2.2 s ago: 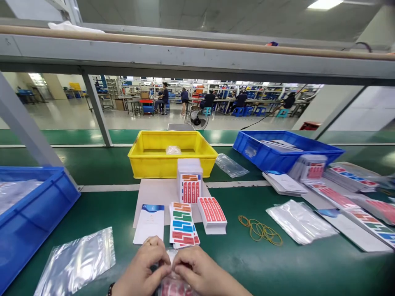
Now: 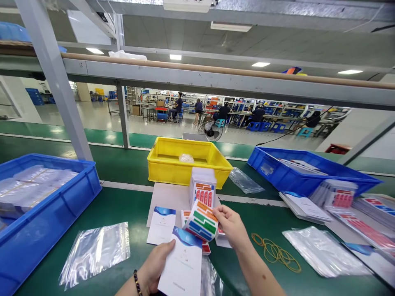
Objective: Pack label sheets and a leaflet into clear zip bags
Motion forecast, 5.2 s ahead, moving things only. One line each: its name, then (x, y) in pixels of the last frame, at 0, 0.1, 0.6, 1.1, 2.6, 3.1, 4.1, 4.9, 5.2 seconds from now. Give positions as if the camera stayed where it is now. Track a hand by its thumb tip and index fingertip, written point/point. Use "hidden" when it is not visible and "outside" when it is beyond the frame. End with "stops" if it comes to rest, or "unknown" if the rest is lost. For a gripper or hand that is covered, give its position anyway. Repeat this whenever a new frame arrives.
clear zip bag: (211, 280) (211, 280) (211, 280) (211, 280) (211, 280) (193, 285) (188, 284) (188, 287) (189, 290)
white and blue leaflet: (183, 264) (183, 266) (166, 283) hidden hidden hidden hidden hidden hidden
multicoloured label sheet: (202, 221) (200, 225) (185, 263) (184, 264) (192, 221) (199, 210) hidden hidden hidden
red label sheet: (224, 222) (224, 222) (224, 222) (220, 217) (191, 247) (198, 234) (188, 290) (189, 292) (189, 295)
left hand: (179, 241)/(187, 250) (179, 239)/(188, 250) (179, 236)/(188, 245) (183, 241)/(187, 246) (186, 252)/(186, 252) (187, 258)/(186, 263) (187, 253)/(180, 257) (189, 261)/(187, 258) (174, 241)/(178, 243)
right hand: (211, 208)/(213, 215) (212, 211)/(214, 218) (192, 231)/(196, 239) (218, 221)/(224, 226) (204, 229)/(204, 229) (210, 222)/(212, 221) (191, 255)/(194, 257) (189, 259)/(194, 268) (197, 238)/(199, 243)

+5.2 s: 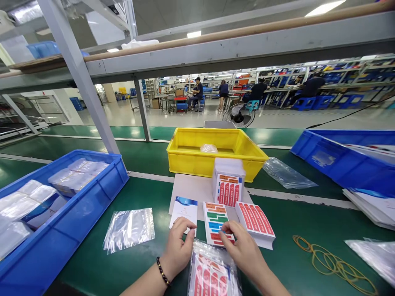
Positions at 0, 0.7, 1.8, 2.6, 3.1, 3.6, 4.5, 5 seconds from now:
clear zip bag: (130, 229) (130, 229) (188, 252) (208, 257) (209, 260) (218, 261) (236, 263) (236, 263)
white and blue leaflet: (184, 210) (184, 210) (184, 210) (184, 210) (184, 210) (182, 214) (203, 238) (211, 249)
multicoloured label sheet: (217, 223) (217, 223) (217, 223) (217, 223) (217, 223) (217, 223) (214, 211) (218, 216)
left hand: (193, 230)/(198, 232) (142, 232)/(138, 238) (210, 240)/(202, 250) (198, 231)/(201, 236) (197, 243)/(191, 250) (210, 277)/(198, 280) (197, 239)/(211, 237) (206, 249)/(215, 253)
right hand: (220, 230)/(222, 235) (218, 233)/(221, 242) (206, 245)/(211, 259) (211, 241)/(204, 244) (217, 251)/(224, 262) (187, 236)/(181, 220) (222, 209)/(217, 210) (227, 199)/(227, 204)

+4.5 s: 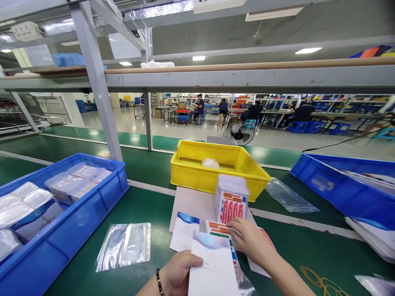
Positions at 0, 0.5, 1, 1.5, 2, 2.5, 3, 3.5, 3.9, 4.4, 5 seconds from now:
clear zip bag: (244, 284) (244, 284) (244, 284) (244, 284) (244, 284) (236, 293) outside outside outside outside outside
white and blue leaflet: (212, 266) (221, 279) hidden hidden hidden hidden hidden hidden hidden hidden hidden
multicoloured label sheet: (220, 233) (224, 239) (218, 277) (216, 275) (212, 274) outside outside (227, 294) (227, 295) hidden hidden
red label sheet: (265, 238) (265, 238) (265, 238) (257, 235) (258, 234) (219, 269) (231, 238) (226, 258) (229, 263) outside outside
left hand: (206, 266)/(220, 265) (216, 279)/(224, 284) (213, 254)/(222, 266) (214, 256)/(218, 263) (206, 246)/(216, 255) (216, 262)/(221, 262) (221, 290)/(218, 293) (219, 274)/(216, 281) (219, 277)/(217, 282) (216, 268)/(212, 262) (215, 274)/(211, 276)
right hand: (230, 232)/(223, 232) (234, 220)/(233, 226) (240, 241)/(237, 247) (254, 240)/(260, 248) (257, 247)/(247, 239) (230, 267)/(223, 251) (249, 237)/(249, 235) (238, 244)/(236, 236) (237, 246)/(234, 239) (225, 283)/(220, 277) (218, 275)/(224, 283)

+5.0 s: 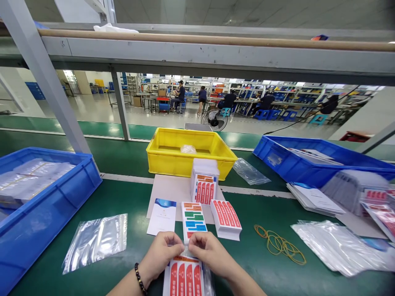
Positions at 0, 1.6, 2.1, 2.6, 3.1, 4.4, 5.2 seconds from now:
clear zip bag: (186, 275) outside hidden hidden hidden hidden hidden
red label sheet: (186, 280) outside hidden hidden hidden hidden hidden
stack of packed zip bags: (208, 285) outside outside (190, 265) (212, 195) (206, 187) (206, 188)
right hand: (188, 248)/(192, 253) outside outside/(206, 268) (199, 287)/(210, 241) (217, 210)/(215, 205) (208, 184)/(209, 174) (236, 183)/(235, 179)

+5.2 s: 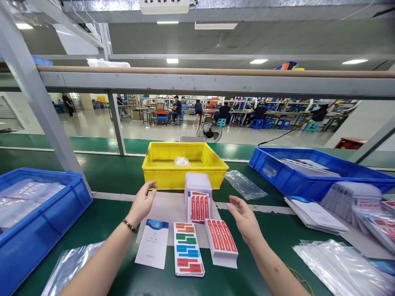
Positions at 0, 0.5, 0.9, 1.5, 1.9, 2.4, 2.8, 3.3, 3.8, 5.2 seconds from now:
clear zip bag: (69, 267) (83, 268) outside outside outside outside outside outside outside outside
white and blue leaflet: (153, 243) (153, 243) (153, 243) (153, 243) (153, 243) (153, 243) (153, 243) (153, 243) (151, 241) outside
multicoloured label sheet: (188, 248) (188, 248) (188, 248) (188, 248) (188, 248) (188, 248) (188, 248) (188, 248) (188, 248) (170, 282)
left hand: (155, 189)/(156, 183) (98, 268)/(86, 284) (104, 283)/outside (154, 286)/outside outside outside (154, 287)/outside outside outside (166, 275)/(173, 286)
right hand: (227, 202)/(228, 196) (221, 235)/(219, 225) (197, 262)/(193, 260) outside/(150, 295) outside outside outside outside (162, 259)/(158, 262) (207, 250)/(200, 255)

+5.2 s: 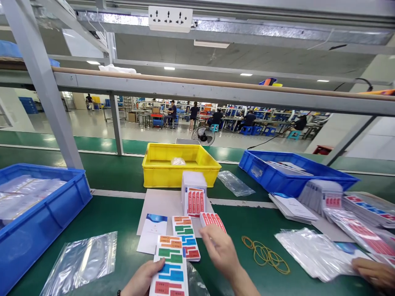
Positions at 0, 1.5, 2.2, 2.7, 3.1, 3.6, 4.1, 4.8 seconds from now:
clear zip bag: (196, 281) hidden hidden (182, 294) outside outside outside (171, 294)
multicoloured label sheet: (170, 266) (165, 239) (171, 254) (195, 219) (186, 227) (184, 227) (180, 234) (172, 277)
red label sheet: (213, 222) (164, 268) (168, 286) (181, 239) (179, 257) (180, 260) (177, 266) outside
left hand: (168, 256)/(174, 267) (167, 262)/(175, 259) (173, 275)/(179, 270) (172, 289)/outside (166, 279)/(169, 285) (172, 282)/(170, 290) (172, 277)/(171, 284) (168, 261)/(163, 269)
right hand: (204, 233)/(198, 239) outside/(162, 289) (175, 266)/(170, 254) (194, 228)/(192, 223) (189, 235)/(187, 226) (189, 237)/(186, 223) (184, 242)/(181, 228) (179, 271)/(172, 254)

